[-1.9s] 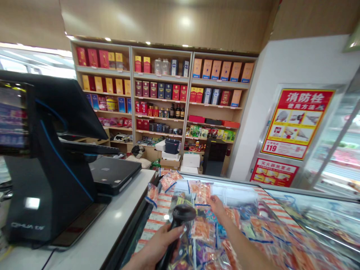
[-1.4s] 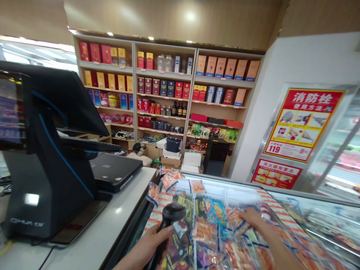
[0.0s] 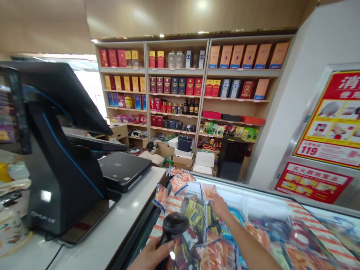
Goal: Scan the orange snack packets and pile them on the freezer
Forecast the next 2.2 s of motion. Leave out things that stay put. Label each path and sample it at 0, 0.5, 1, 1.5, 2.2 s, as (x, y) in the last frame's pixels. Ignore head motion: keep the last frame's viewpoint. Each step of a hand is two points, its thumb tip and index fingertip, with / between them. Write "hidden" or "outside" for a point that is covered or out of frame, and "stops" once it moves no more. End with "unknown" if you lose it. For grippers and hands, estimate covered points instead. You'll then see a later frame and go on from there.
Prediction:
black and yellow barcode scanner: (170, 236) (172, 231) (166, 238) (162, 260) outside
orange snack packet: (209, 192) (203, 202) (203, 199) (203, 196) (194, 208)
left hand: (174, 237)/(176, 249) (176, 231)/(178, 241) (170, 239)/(171, 252) (164, 266)/outside outside
right hand: (213, 202)/(210, 197) (207, 203)/(205, 203) unknown

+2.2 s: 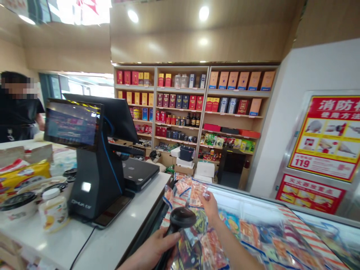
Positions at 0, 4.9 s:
black and yellow barcode scanner: (177, 229) (154, 223)
left hand: (179, 230)/(176, 245) (156, 228)/(159, 239)

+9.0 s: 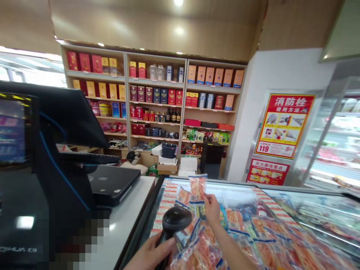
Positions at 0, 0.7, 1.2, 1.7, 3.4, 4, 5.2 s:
black and yellow barcode scanner: hidden (163, 224) (162, 224) (176, 226) hidden (181, 225) (175, 233)
orange snack packet: hidden (186, 221) (185, 217) (198, 206) hidden hidden hidden
orange snack packet: (183, 197) (183, 197) (183, 197) (183, 197) (186, 188) (206, 189) hidden
right hand: (206, 196)/(205, 198) (201, 209)/(201, 205) (193, 213)/(191, 214) (206, 208)/(205, 209) (195, 195)/(194, 197) (216, 199)/(215, 201) (258, 237)/(257, 229)

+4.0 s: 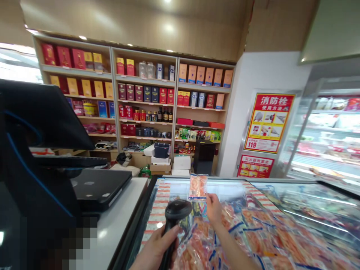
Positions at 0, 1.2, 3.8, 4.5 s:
black and yellow barcode scanner: (173, 224) (168, 233) outside outside
orange snack packet: hidden hidden (202, 259) (165, 252)
left hand: (178, 224)/(177, 242) (174, 229)/(173, 241) (205, 263)/(195, 246) (159, 256)/(155, 248)
right hand: (208, 196)/(207, 197) (247, 228)/(247, 221) outside outside

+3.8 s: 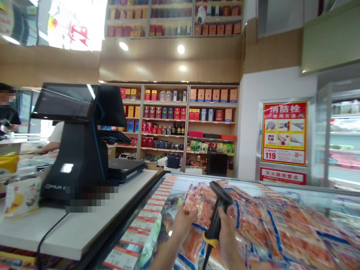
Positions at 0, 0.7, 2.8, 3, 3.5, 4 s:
black and yellow barcode scanner: (219, 210) (196, 211) (222, 210) (211, 215) (194, 233) (207, 221)
orange snack packet: (193, 202) (164, 195) (144, 195) stops
orange snack packet: hidden hidden (178, 242) (167, 214) (161, 203) (161, 202)
left hand: (197, 213)/(191, 207) (159, 203)/(157, 200) (179, 219)/(176, 214) (164, 201)/(162, 199) (152, 199)/(148, 197) (160, 202)/(157, 191)
right hand: (219, 209)/(214, 210) (194, 204)/(191, 217) (220, 200)/(217, 210) (211, 204)/(207, 217) (191, 221)/(190, 239) (204, 209)/(202, 225)

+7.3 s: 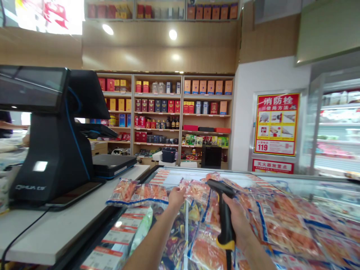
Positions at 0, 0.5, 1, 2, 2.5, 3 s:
black and yellow barcode scanner: (224, 205) (221, 207) (222, 206) (197, 213) (218, 207) (221, 207)
orange snack packet: hidden hidden (194, 194) (139, 205) (125, 213) (109, 223)
right hand: (222, 196)/(218, 208) (219, 197)/(213, 208) (222, 197)/(217, 208) (197, 201)/(193, 216) (216, 198)/(212, 207) (220, 198)/(217, 210)

